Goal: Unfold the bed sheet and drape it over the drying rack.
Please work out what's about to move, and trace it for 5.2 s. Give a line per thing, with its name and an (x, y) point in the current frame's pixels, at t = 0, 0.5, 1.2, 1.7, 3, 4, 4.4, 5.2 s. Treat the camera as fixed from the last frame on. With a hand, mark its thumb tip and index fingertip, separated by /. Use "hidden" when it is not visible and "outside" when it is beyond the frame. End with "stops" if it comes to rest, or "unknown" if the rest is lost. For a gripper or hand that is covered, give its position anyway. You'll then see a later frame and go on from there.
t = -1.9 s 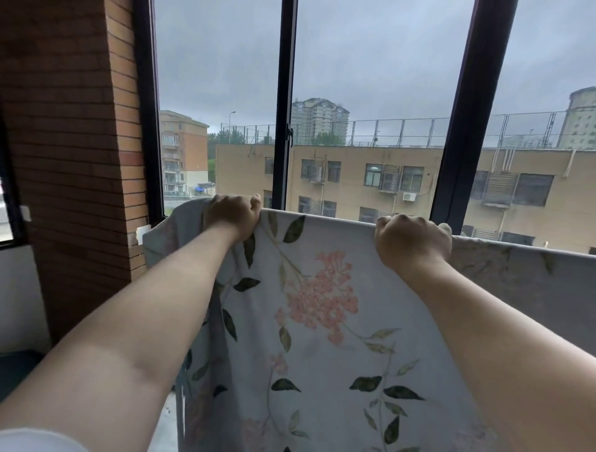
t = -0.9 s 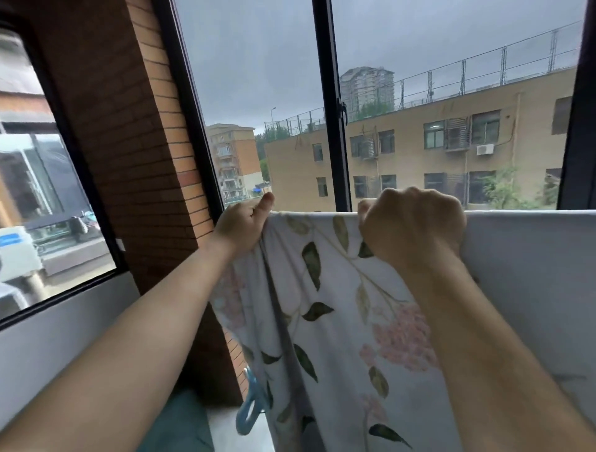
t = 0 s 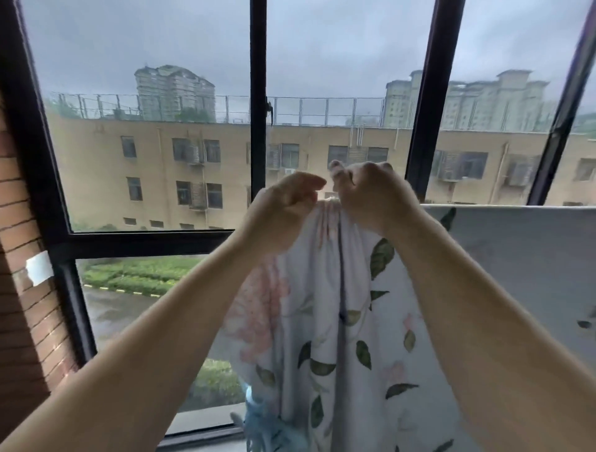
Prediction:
floral bed sheet: (391, 322) (371, 359) (390, 373) (386, 385) (324, 350) (272, 347) (272, 347) (313, 380)
left hand: (311, 195)/(325, 183) (218, 329)/(219, 318) (324, 404)/(320, 419) outside/(281, 445) (100, 157)/(120, 156) outside (8, 195)/(4, 187) (79, 253)/(64, 246)
right hand: (332, 158)/(341, 194) (298, 187)/(308, 206) (300, 188)/(308, 208) (301, 190)/(312, 209) (272, 190)/(301, 208) (269, 191)/(289, 217) (272, 192)/(287, 215) (267, 236)/(284, 199)

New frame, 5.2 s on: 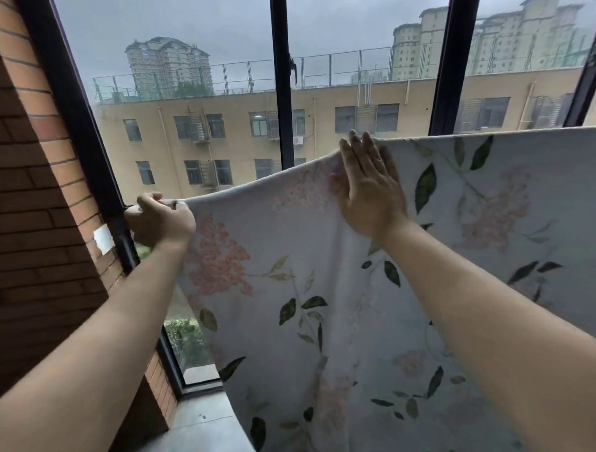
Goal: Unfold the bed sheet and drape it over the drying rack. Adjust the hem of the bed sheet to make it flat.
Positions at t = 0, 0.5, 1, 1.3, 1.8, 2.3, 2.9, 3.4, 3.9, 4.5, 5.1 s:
floral bed sheet: (382, 289) (439, 252) (588, 252) stops
left hand: (172, 205)/(157, 201) (418, 340)/(431, 324) outside outside outside outside outside unknown
right hand: (336, 172)/(345, 139) (456, 308)/(458, 284) outside outside outside outside outside outside outside (565, 266)/(572, 261) (498, 300)/(494, 307)

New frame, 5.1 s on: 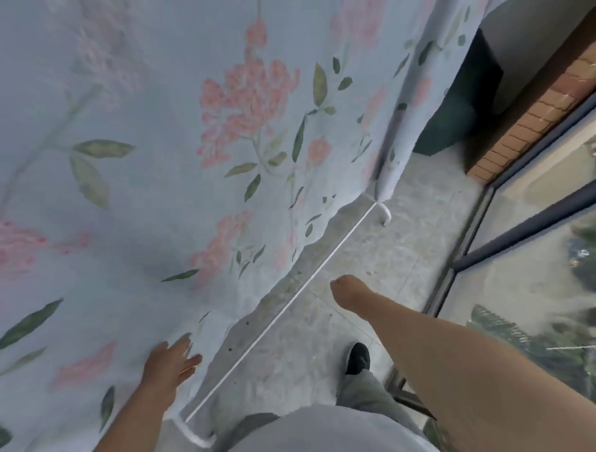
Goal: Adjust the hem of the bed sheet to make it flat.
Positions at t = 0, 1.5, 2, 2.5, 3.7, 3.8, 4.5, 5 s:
floral bed sheet: (186, 168) (211, 229) (223, 231) (221, 224) (191, 235) (186, 238) (163, 261) (158, 268)
left hand: (193, 339)/(177, 341) (256, 302)/(252, 302) (233, 306)/(231, 300) (226, 305)/(229, 301) (231, 318)/(227, 318) (233, 319)/(230, 319) (174, 397)/(168, 387) (167, 392)/(160, 391)
right hand: (339, 281)/(338, 288) (293, 249)/(283, 254) (310, 238)/(302, 234) (318, 231)/(312, 227) (309, 246)/(302, 242) (304, 253)/(296, 253) (269, 274)/(269, 277) (269, 279)/(269, 275)

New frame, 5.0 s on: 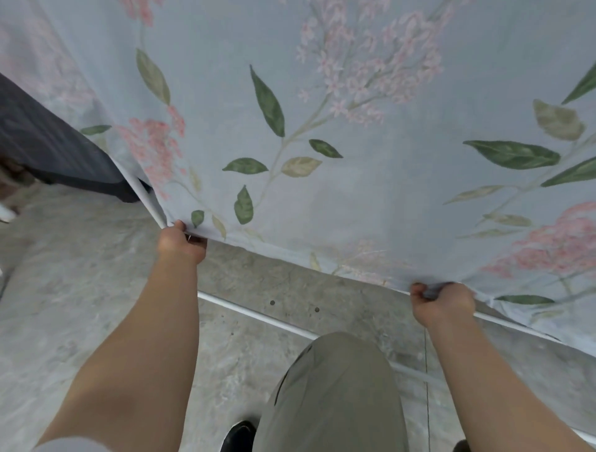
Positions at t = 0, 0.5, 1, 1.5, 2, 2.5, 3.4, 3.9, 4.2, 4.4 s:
floral bed sheet: (335, 144) (350, 118) (396, 120) (533, 143) outside outside outside outside outside outside
left hand: (187, 220)/(188, 214) (192, 229)/(188, 217) (363, 291)/(368, 278) (394, 235)/(392, 231) (559, 286)/(558, 276) outside outside unknown
right hand: (430, 292)/(444, 284) (438, 282)/(445, 270) (429, 278)/(425, 268) (548, 311)/(534, 297) outside outside outside outside outside outside

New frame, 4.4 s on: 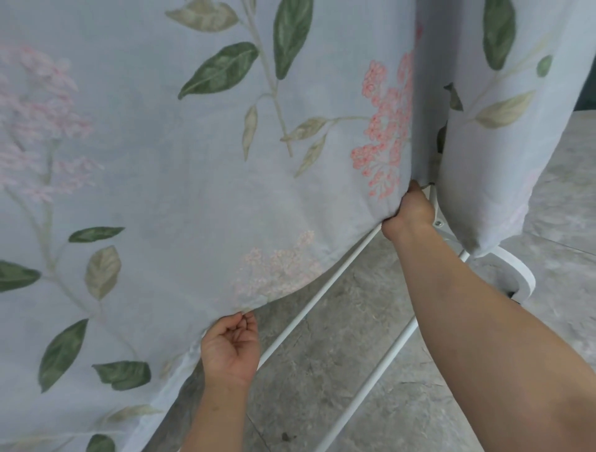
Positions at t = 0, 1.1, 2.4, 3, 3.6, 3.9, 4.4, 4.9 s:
floral bed sheet: (223, 168) (222, 166) (292, 69) (304, 55) (315, 58) (328, 45) (353, 39) (349, 45)
left hand: (244, 315)/(232, 316) (234, 323)/(224, 317) (352, 190)/(361, 195) (359, 196)/(369, 193) (369, 184)/(389, 186) (401, 193)/(404, 182) (395, 190)/(398, 185) (394, 187)/(394, 190)
right hand: (396, 179)/(389, 174) (399, 218)/(407, 218) (486, 106)/(446, 129) (413, 142)/(402, 163) (426, 137)/(410, 154) (424, 160)/(416, 163) (538, 100)/(497, 116) (502, 112)/(480, 111)

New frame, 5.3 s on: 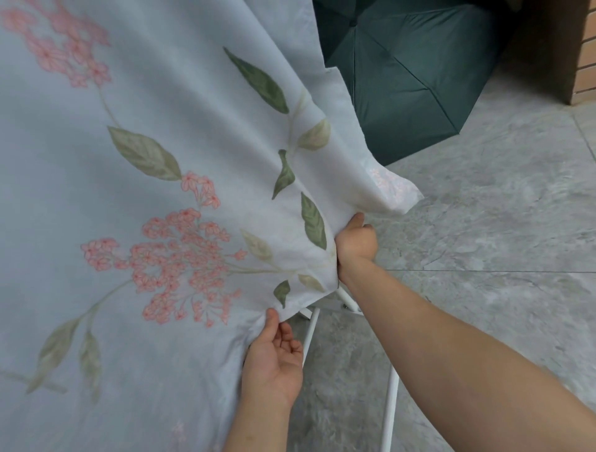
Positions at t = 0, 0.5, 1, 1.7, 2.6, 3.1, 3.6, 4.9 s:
floral bed sheet: (168, 200) (186, 193) (146, 183) hidden hidden hidden hidden hidden
left hand: (280, 309)/(279, 309) (281, 306)/(276, 301) (281, 308)/(290, 315) unknown
right hand: (361, 213)/(350, 228) (359, 238)/(356, 243) (367, 224)/(358, 243) unknown

